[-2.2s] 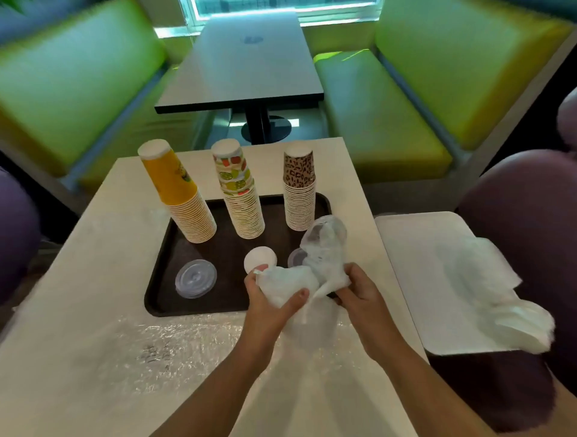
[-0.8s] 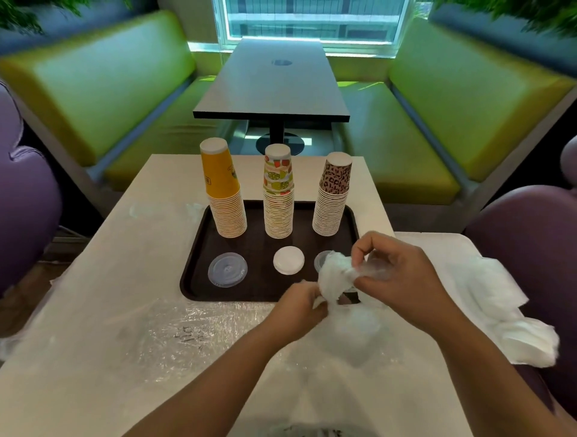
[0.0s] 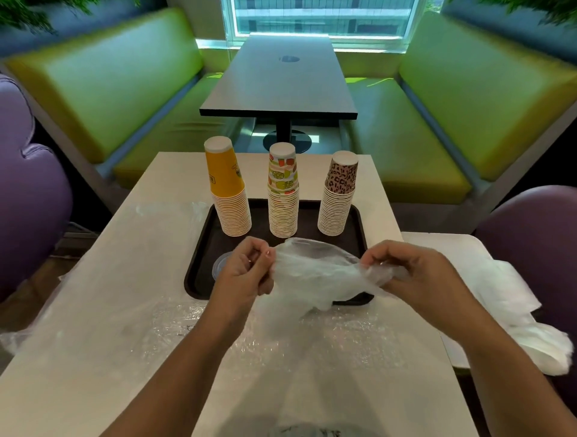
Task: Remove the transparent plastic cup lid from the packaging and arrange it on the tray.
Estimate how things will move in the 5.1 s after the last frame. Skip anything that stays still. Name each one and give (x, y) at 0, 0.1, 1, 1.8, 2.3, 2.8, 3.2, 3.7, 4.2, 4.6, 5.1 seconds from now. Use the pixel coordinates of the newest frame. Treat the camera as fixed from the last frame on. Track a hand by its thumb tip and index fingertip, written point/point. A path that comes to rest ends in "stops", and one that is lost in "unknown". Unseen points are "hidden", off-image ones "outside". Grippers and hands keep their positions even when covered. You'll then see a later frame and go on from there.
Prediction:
thin translucent plastic bag: (316, 275) (308, 280) (305, 309) (290, 323) (291, 324) (280, 332) (270, 336) (272, 333) (280, 329) (269, 344) (291, 349)
stack of transparent lids: hidden hidden hidden (292, 330) (291, 333) (275, 333) (266, 326) (266, 328) (269, 322) (253, 310) (270, 267)
left hand: (271, 248)/(275, 256) (275, 251)/(284, 258) (261, 278)/(274, 277) (254, 308)/(262, 300) (245, 323)/(264, 321) (270, 343)/(261, 289) (256, 349)/(260, 299) (264, 353)/(252, 312) (272, 338)/(260, 299) (253, 308)/(249, 302) (262, 263)/(264, 256)
right hand: (360, 275)/(359, 272) (341, 289)/(337, 277) (322, 300)/(320, 298) (314, 313)/(304, 310) (298, 325)/(299, 313) (290, 296)/(295, 274) (266, 350)/(278, 291) (270, 354)/(286, 301) (269, 343)/(280, 296) (269, 345)/(280, 300) (293, 258)/(287, 253)

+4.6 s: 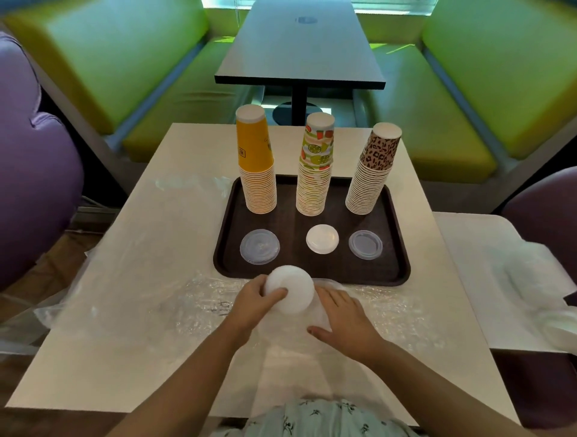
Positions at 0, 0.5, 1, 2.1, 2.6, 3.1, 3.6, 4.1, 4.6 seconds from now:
thin translucent plastic bag: (302, 323) (327, 326) stops
stack of transparent lids: (289, 289) (312, 247) (363, 251) (387, 258) (433, 252) (439, 256) (429, 247) (399, 232) (391, 233)
stack of transparent lids: hidden hidden hidden (364, 237) (372, 262) (372, 259) (377, 258) (372, 260) (372, 260)
left hand: (290, 288)/(284, 281) (303, 242)/(305, 236) (367, 253)/(369, 205) (379, 255)/(377, 217) (377, 277)/(377, 242) (380, 274)/(378, 232) (400, 270)/(380, 222) (406, 245)/(400, 217) (393, 246)/(399, 209)
right hand: (305, 323)/(313, 280) (341, 238)/(327, 233) (384, 237)/(349, 235) (398, 235)/(369, 235) (453, 234)/(426, 235) (463, 238)/(433, 238) (451, 228)/(420, 230) (411, 218)/(388, 222) (401, 216)/(383, 217)

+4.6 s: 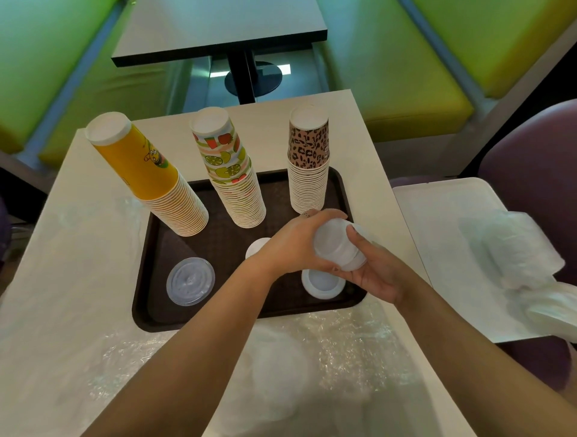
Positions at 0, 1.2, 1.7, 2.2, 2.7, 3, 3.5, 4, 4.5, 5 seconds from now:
thin translucent plastic bag: (275, 371) (275, 371) (275, 371) (275, 371) (275, 371) (275, 366) (271, 366) (278, 367) (292, 354) (290, 381)
stack of transparent lids: (340, 244) (321, 225) (319, 232) stops
stack of transparent lids: (279, 368) (279, 368) (279, 368) (279, 368) (279, 368) (279, 368) (271, 370) (225, 373) (200, 383) (233, 377)
left hand: (340, 267)/(344, 215) (319, 229)/(309, 208) (311, 234)/(302, 215) (287, 236)/(279, 211) (266, 345)/(258, 339) (247, 357)/(241, 357) (269, 386)/(255, 338) (225, 394)/(232, 341) (190, 401)/(222, 342) (225, 382)/(242, 364)
right hand: (344, 228)/(326, 227) (327, 211)/(332, 200) (324, 218)/(330, 206) (317, 228)/(320, 208) (271, 350)/(276, 312) (287, 354)/(291, 335) (303, 335)/(295, 339) (330, 332)/(321, 328) (334, 337)/(331, 323) (214, 390)/(230, 335)

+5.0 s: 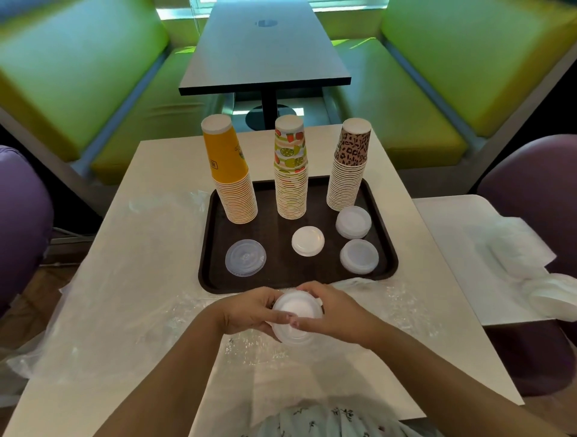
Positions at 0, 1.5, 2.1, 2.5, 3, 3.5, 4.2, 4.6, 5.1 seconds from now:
stack of transparent lids: (298, 317) (374, 252) (376, 248) (374, 240) (373, 242) (381, 250) (371, 247) (368, 245) (378, 247)
short stack of transparent lids: hidden hidden (395, 250) (404, 244) (395, 238) (400, 243) (389, 239) (386, 241) (394, 217)
left hand: (296, 314)/(305, 307) (386, 268)/(374, 224) (394, 272)/(379, 228) (385, 260)/(365, 221) (385, 261)/(362, 225) (393, 285)/(374, 232) (375, 268)/(364, 229) (377, 256)/(351, 225) (371, 220)/(360, 207)
right hand: (287, 319)/(293, 286) (378, 236)/(363, 234) (386, 233)/(373, 233) (399, 225)/(391, 226) (383, 225)/(384, 220) (388, 233)/(386, 225) (374, 232)/(381, 218) (371, 231)/(380, 221) (376, 211)/(393, 199)

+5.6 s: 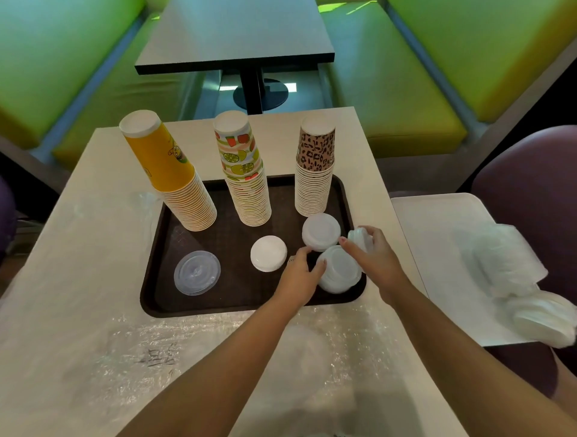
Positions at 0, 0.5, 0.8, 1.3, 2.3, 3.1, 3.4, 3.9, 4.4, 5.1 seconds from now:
thin translucent plastic bag: (288, 362) (288, 362) (288, 362) (288, 362) (288, 362) (276, 340) (210, 283) (201, 313) (216, 309) (173, 314)
short stack of transparent lids: (360, 241) (350, 234) (326, 221) (322, 224) (321, 231) stops
left hand: (325, 257)/(314, 243) (322, 238)/(323, 224) (324, 225)/(312, 204) (314, 220)/(303, 202) (307, 225)/(294, 208) (249, 382)/(259, 334) (195, 318)/(188, 306) (175, 310)/(186, 299) (205, 358)/(187, 310) (74, 295)/(104, 266)
right hand: (339, 237)/(360, 225) (331, 221)/(351, 209) (338, 216)/(335, 207) (330, 224)/(333, 211) (341, 222)/(347, 206) (285, 302)/(282, 314) (242, 277)/(242, 264) (217, 300)/(210, 304) (266, 268)/(248, 266) (248, 290)/(252, 269)

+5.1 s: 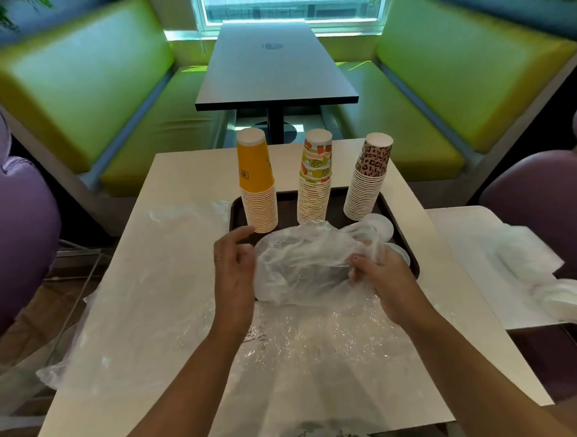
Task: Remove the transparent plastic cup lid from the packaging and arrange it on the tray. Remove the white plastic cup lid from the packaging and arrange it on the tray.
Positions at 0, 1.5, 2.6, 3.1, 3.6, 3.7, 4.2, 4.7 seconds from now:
thin translucent plastic bag: (311, 263) (333, 340) (311, 350) (308, 354) (332, 350) stops
left hand: (257, 239)/(258, 227) (313, 310)/(301, 289) (283, 336)/(267, 309) (271, 342)/(253, 309) (317, 309)/(311, 286) (354, 300)/(350, 278) (499, 263)/(493, 242) (544, 270)/(528, 251)
right hand: (349, 256)/(349, 241) (375, 321)/(357, 300) (338, 326)/(344, 297) (361, 325)/(371, 293) (392, 296)/(382, 287) (415, 285)/(402, 275) (540, 263)/(538, 252) (570, 284)/outside

